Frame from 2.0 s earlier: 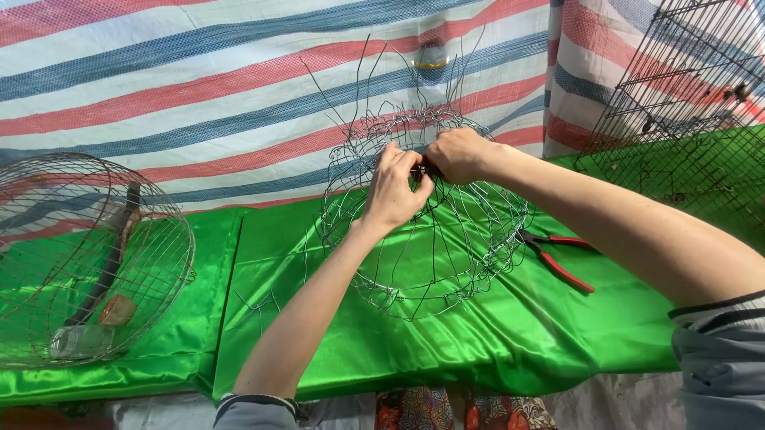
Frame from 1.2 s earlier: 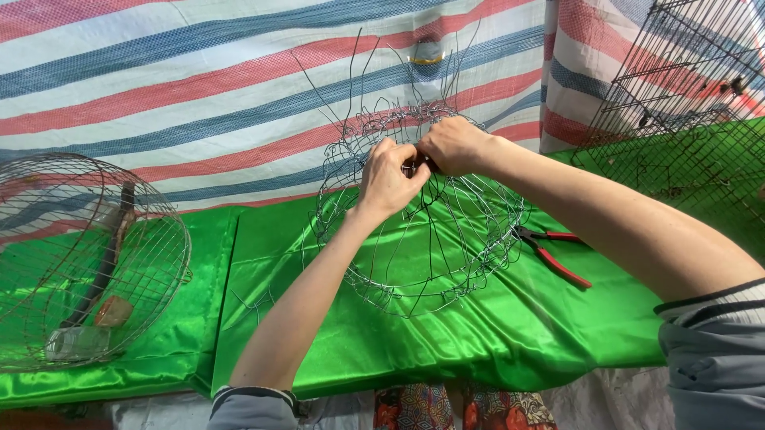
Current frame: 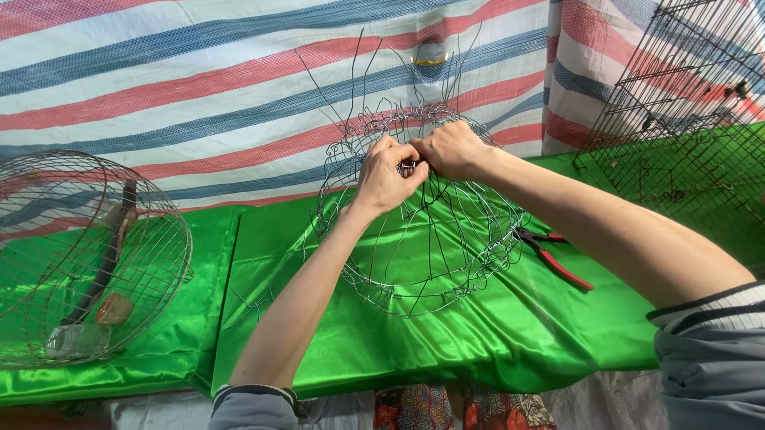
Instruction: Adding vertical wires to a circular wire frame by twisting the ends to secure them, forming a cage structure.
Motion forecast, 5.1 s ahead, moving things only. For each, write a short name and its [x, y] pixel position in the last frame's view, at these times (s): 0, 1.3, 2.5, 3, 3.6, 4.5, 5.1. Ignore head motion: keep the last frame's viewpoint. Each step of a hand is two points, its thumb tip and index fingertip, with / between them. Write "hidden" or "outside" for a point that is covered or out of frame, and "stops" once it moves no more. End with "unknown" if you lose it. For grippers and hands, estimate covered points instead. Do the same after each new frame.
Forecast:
right hand: [421, 161]/[434, 159] [430, 156]/[428, 158] [432, 163]/[428, 163] [427, 161]/[425, 157] [425, 158]/[418, 148] [433, 161]/[420, 148] [451, 181]/[459, 174]

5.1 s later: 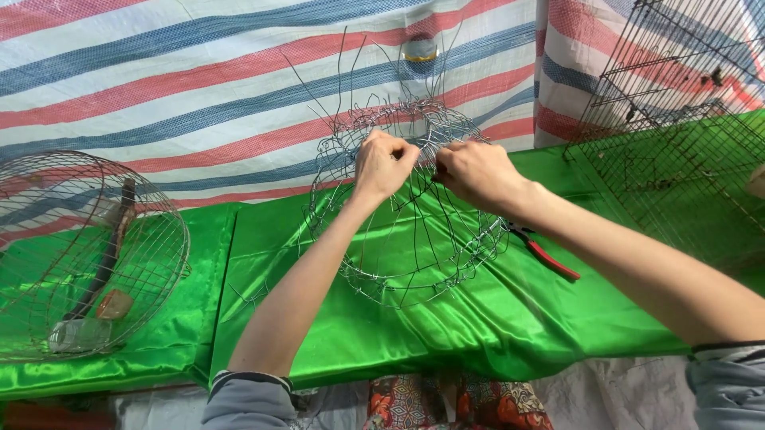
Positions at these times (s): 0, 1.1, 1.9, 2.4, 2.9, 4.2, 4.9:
right hand: [439, 175]/[446, 168] [438, 179]/[438, 175] [435, 177]/[428, 177] [432, 178]/[425, 179] [427, 177]/[432, 177] [415, 140]/[414, 145] [416, 142]/[410, 141]

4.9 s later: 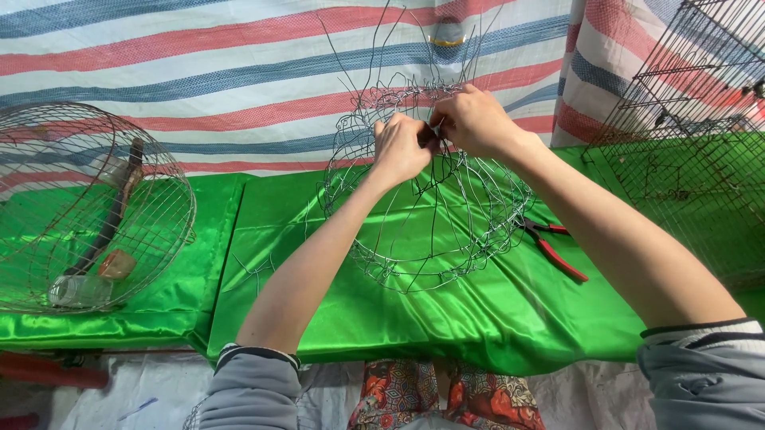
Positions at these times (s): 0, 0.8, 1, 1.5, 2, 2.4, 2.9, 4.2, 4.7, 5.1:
right hand: [443, 128]/[436, 126] [438, 125]/[439, 124] [437, 125]/[440, 121] [433, 126]/[441, 125] [432, 125]/[432, 128] [432, 121]/[440, 120] [432, 130]/[438, 127] [441, 133]/[439, 122] [442, 143]/[440, 131] [437, 147]/[436, 131]

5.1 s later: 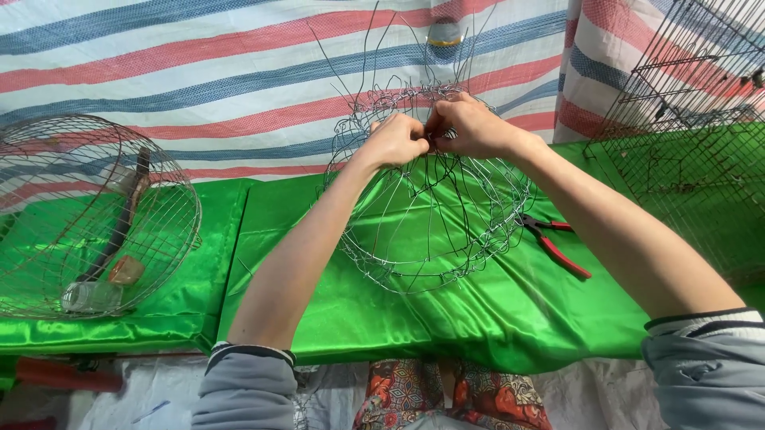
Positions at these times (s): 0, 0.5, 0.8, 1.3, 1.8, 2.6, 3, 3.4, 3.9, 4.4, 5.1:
right hand: [433, 148]/[432, 133] [431, 147]/[432, 131] [436, 144]/[433, 128] [434, 142]/[432, 129] [463, 121]/[451, 117] [451, 173]/[453, 172] [450, 167]/[455, 170] [455, 169]/[455, 172] [456, 172]/[458, 174] [443, 169]/[441, 171] [442, 165]/[441, 169]

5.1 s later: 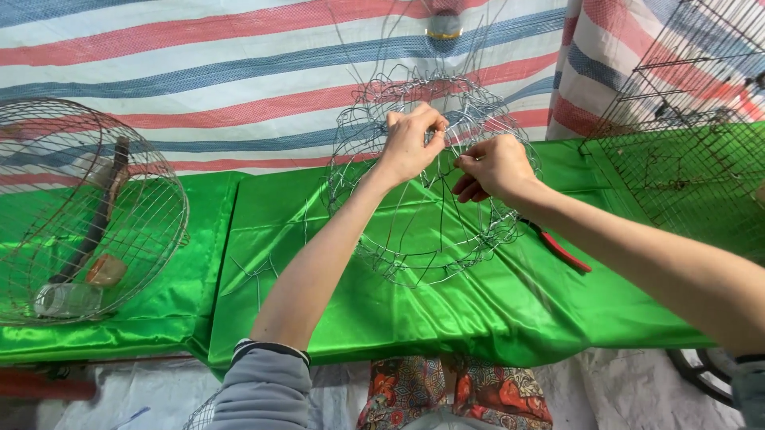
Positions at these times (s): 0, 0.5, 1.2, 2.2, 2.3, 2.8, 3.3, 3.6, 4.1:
right hand: [460, 162]/[456, 166] [460, 161]/[460, 173] [459, 165]/[457, 176] [470, 136]/[484, 153] [473, 134]/[482, 151] [461, 163]/[466, 139] [462, 148]/[460, 151] [465, 146]/[462, 156] [469, 127]/[460, 150]

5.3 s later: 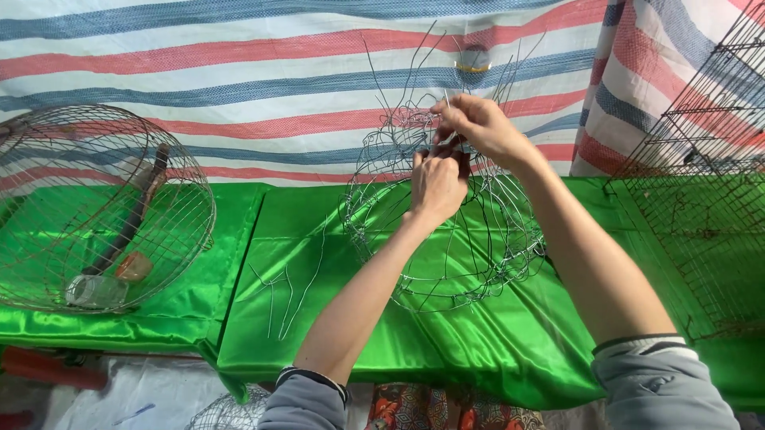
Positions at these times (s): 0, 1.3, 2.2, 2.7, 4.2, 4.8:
left hand: [466, 166]/[461, 178] [431, 162]/[449, 149] [437, 168]/[434, 148] [442, 170]/[433, 156] [438, 120]/[441, 120] [432, 120]/[434, 121]
right hand: [442, 113]/[431, 113] [445, 132]/[432, 137] [434, 118]/[449, 150] [437, 129]/[451, 153] [445, 134]/[454, 142] [461, 147]/[451, 142]

